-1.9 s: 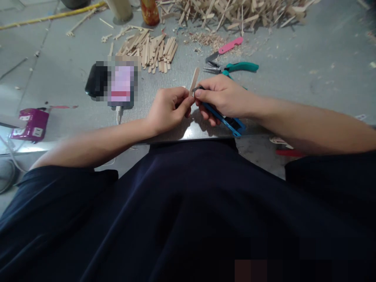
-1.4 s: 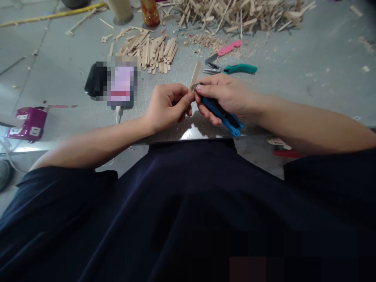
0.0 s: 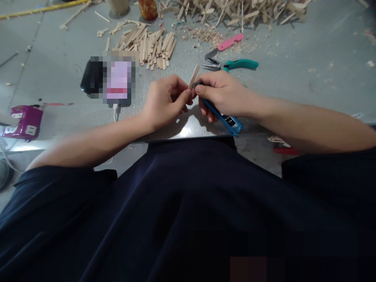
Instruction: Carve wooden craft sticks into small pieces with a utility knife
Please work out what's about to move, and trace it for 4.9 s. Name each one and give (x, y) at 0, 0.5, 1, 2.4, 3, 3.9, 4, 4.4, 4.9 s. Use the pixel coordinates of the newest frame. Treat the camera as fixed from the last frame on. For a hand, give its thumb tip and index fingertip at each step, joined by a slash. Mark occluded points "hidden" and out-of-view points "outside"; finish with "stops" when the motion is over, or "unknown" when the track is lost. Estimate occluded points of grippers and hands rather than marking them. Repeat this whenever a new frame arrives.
left hand: (198, 89)/(186, 96) (192, 95)/(187, 100) (194, 92)/(185, 99) (200, 83)/(185, 93) (199, 85)/(187, 95) (197, 93)/(185, 99) (197, 95)/(185, 99) (198, 91)/(183, 98) (199, 83)/(183, 95)

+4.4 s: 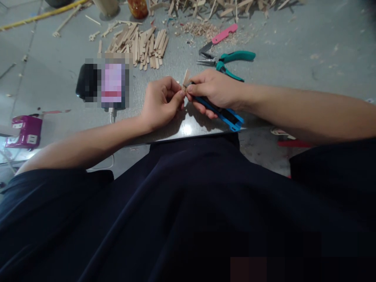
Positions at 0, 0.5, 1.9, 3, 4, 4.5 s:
blue and black utility knife: (216, 109) (215, 103) (216, 104) (211, 116) (212, 104) (212, 105)
wooden craft stick: (184, 85) (184, 81) (184, 80) (185, 87) (184, 76) (183, 77)
left hand: (193, 88)/(178, 96) (192, 80)/(178, 94) (195, 83)/(180, 93) (179, 96)/(178, 99) (193, 75)/(181, 88) (194, 77)/(182, 90)
right hand: (185, 93)/(189, 99) (187, 87)/(190, 96) (180, 87)/(189, 92) (182, 95)/(186, 99) (178, 85)/(188, 93) (177, 86)/(188, 95)

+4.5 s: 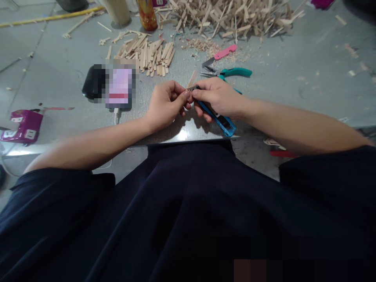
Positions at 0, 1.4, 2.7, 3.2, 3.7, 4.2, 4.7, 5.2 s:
left hand: (198, 88)/(186, 98) (198, 93)/(182, 100) (195, 92)/(184, 99) (200, 89)/(187, 98) (198, 91)/(183, 99) (199, 91)/(186, 94) (200, 93)/(185, 96) (196, 96)/(186, 99)
right hand: (183, 94)/(192, 103) (190, 99)/(195, 106) (190, 96)/(192, 103) (191, 96)/(193, 105) (188, 97)/(192, 106) (187, 91)/(193, 100) (186, 94)/(194, 102) (188, 98)/(193, 105)

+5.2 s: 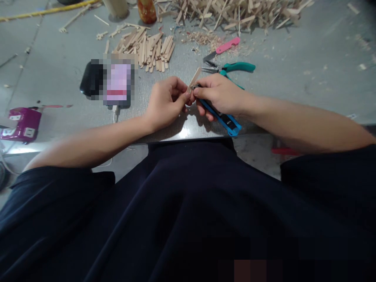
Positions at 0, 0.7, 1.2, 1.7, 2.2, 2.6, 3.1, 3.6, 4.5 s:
left hand: (197, 92)/(186, 96) (192, 99)/(183, 100) (200, 86)/(184, 93) (199, 88)/(185, 94) (193, 99)/(184, 99) (199, 94)/(184, 97) (189, 92)/(184, 92) (186, 89)/(183, 91) (200, 90)/(191, 102)

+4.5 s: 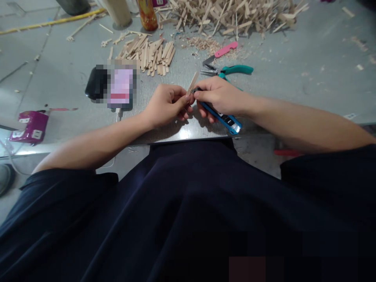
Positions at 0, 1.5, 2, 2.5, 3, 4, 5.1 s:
blue and black utility knife: (218, 114) (219, 114) (217, 113) (214, 115) (213, 121) (217, 117) (214, 116)
left hand: (199, 92)/(191, 104) (193, 94)/(188, 108) (200, 90)/(188, 103) (196, 91)/(189, 104) (187, 101)/(186, 110) (193, 94)/(190, 108) (195, 90)/(188, 105)

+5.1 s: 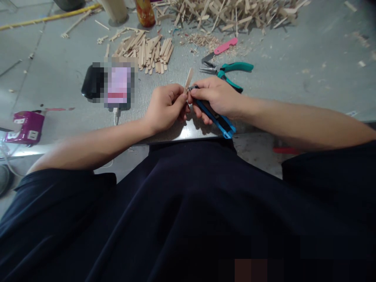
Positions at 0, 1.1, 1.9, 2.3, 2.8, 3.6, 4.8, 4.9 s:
blue and black utility knife: (213, 115) (218, 115) (215, 113) (215, 114) (214, 115) (218, 119) (220, 93) (219, 91)
wooden craft stick: (187, 85) (187, 87) (187, 86) (188, 86) (188, 86) (189, 94) stops
left hand: (194, 89)/(187, 104) (189, 96)/(188, 107) (194, 88)/(188, 101) (189, 89)/(187, 104) (189, 89)/(188, 102) (189, 101)/(185, 110) (181, 107)/(180, 105) (174, 114)/(176, 112)
right hand: (186, 95)/(190, 101) (191, 98)/(194, 105) (187, 93)/(191, 99) (188, 95)/(191, 102) (184, 94)/(191, 101) (185, 101)/(193, 107) (184, 71)/(203, 75) (186, 69)/(203, 74)

